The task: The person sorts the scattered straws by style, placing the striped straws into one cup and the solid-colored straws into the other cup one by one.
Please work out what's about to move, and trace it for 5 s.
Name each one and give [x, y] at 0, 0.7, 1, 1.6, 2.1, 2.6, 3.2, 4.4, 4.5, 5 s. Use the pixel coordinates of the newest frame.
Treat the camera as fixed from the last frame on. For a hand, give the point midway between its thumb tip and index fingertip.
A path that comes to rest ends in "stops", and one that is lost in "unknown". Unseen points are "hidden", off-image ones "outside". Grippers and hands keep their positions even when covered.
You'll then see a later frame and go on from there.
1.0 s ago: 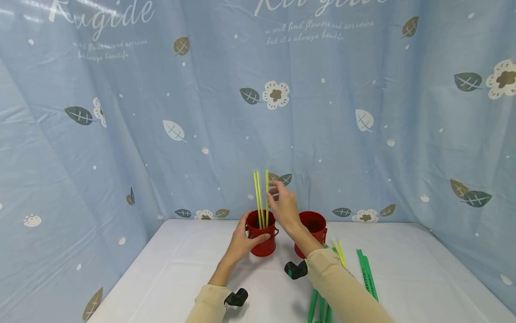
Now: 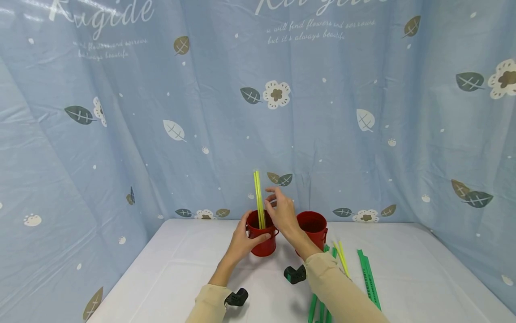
yellow straw: [343, 260] [343, 260] [343, 260] [343, 260] [343, 260] [343, 260] [343, 260] [343, 260] [343, 260] [354, 293]
right hand: [264, 197] [269, 211] [276, 218] [293, 230] [310, 222] [326, 219] [334, 234] [339, 257] stops

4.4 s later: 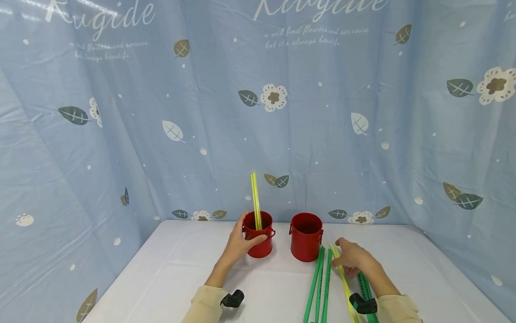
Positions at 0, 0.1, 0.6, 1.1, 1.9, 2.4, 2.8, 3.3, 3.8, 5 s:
yellow straw: [346, 284] [346, 284] [345, 281] [346, 279] [345, 266] [344, 260] [343, 257] [342, 243] [334, 232] [296, 227]
right hand: [335, 258] [335, 258] [336, 260] [338, 256] [340, 249] [342, 243] [340, 239] [338, 227] [330, 216] [294, 213]

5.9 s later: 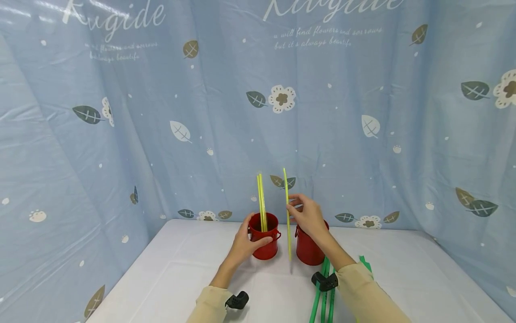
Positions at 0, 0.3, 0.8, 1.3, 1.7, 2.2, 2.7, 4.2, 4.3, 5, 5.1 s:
yellow straw: [288, 214] [284, 205] [281, 191] [276, 182] [275, 192] [272, 200] [268, 202] stops
right hand: [286, 203] [283, 195] [279, 181] [275, 173] [274, 187] [270, 202] [269, 207] [286, 243] [289, 245] [317, 251] [321, 251]

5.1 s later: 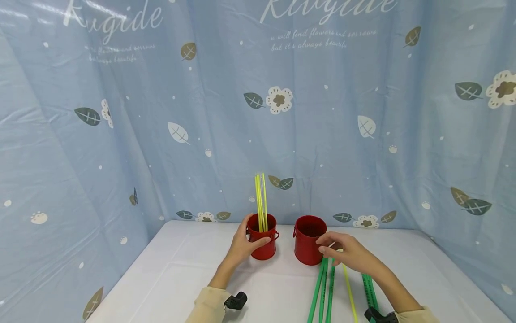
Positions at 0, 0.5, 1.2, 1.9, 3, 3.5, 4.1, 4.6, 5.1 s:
yellow straw: [349, 287] [349, 287] [349, 287] [349, 287] [348, 285] [348, 281] [346, 272] [341, 261] [337, 259]
right hand: [319, 251] [328, 258] [336, 262] [340, 269] [344, 268] [344, 261] [342, 249] [340, 235] [336, 234]

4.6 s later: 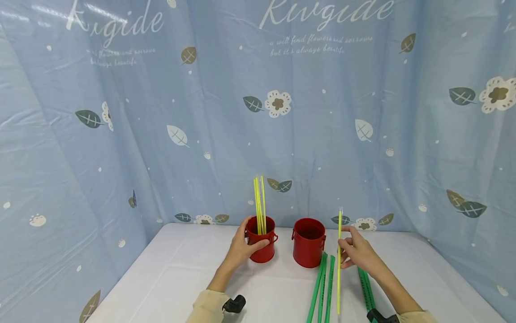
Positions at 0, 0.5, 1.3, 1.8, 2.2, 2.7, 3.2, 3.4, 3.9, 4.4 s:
yellow straw: [339, 263] [335, 260] [315, 248] [304, 238] [298, 230] [292, 216] [285, 202] [283, 196] [280, 188] [277, 185]
right hand: [338, 237] [334, 236] [314, 233] [301, 225] [296, 218] [290, 207] [284, 194] [281, 190] [278, 181] [276, 179]

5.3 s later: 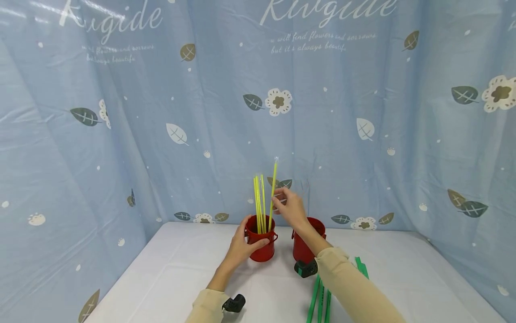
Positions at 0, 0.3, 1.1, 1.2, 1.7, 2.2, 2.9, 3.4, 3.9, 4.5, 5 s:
yellow straw: [272, 196] [269, 202] [263, 204] stops
left hand: [256, 229] [256, 229] [256, 230] [256, 230] [256, 230] [257, 230] [256, 230] [256, 230] [255, 229] [253, 219] [266, 212]
right hand: [270, 197] [267, 205] [266, 210] [267, 210] [270, 218] [280, 231] [298, 247] [308, 253] [318, 260] [324, 268] [329, 270]

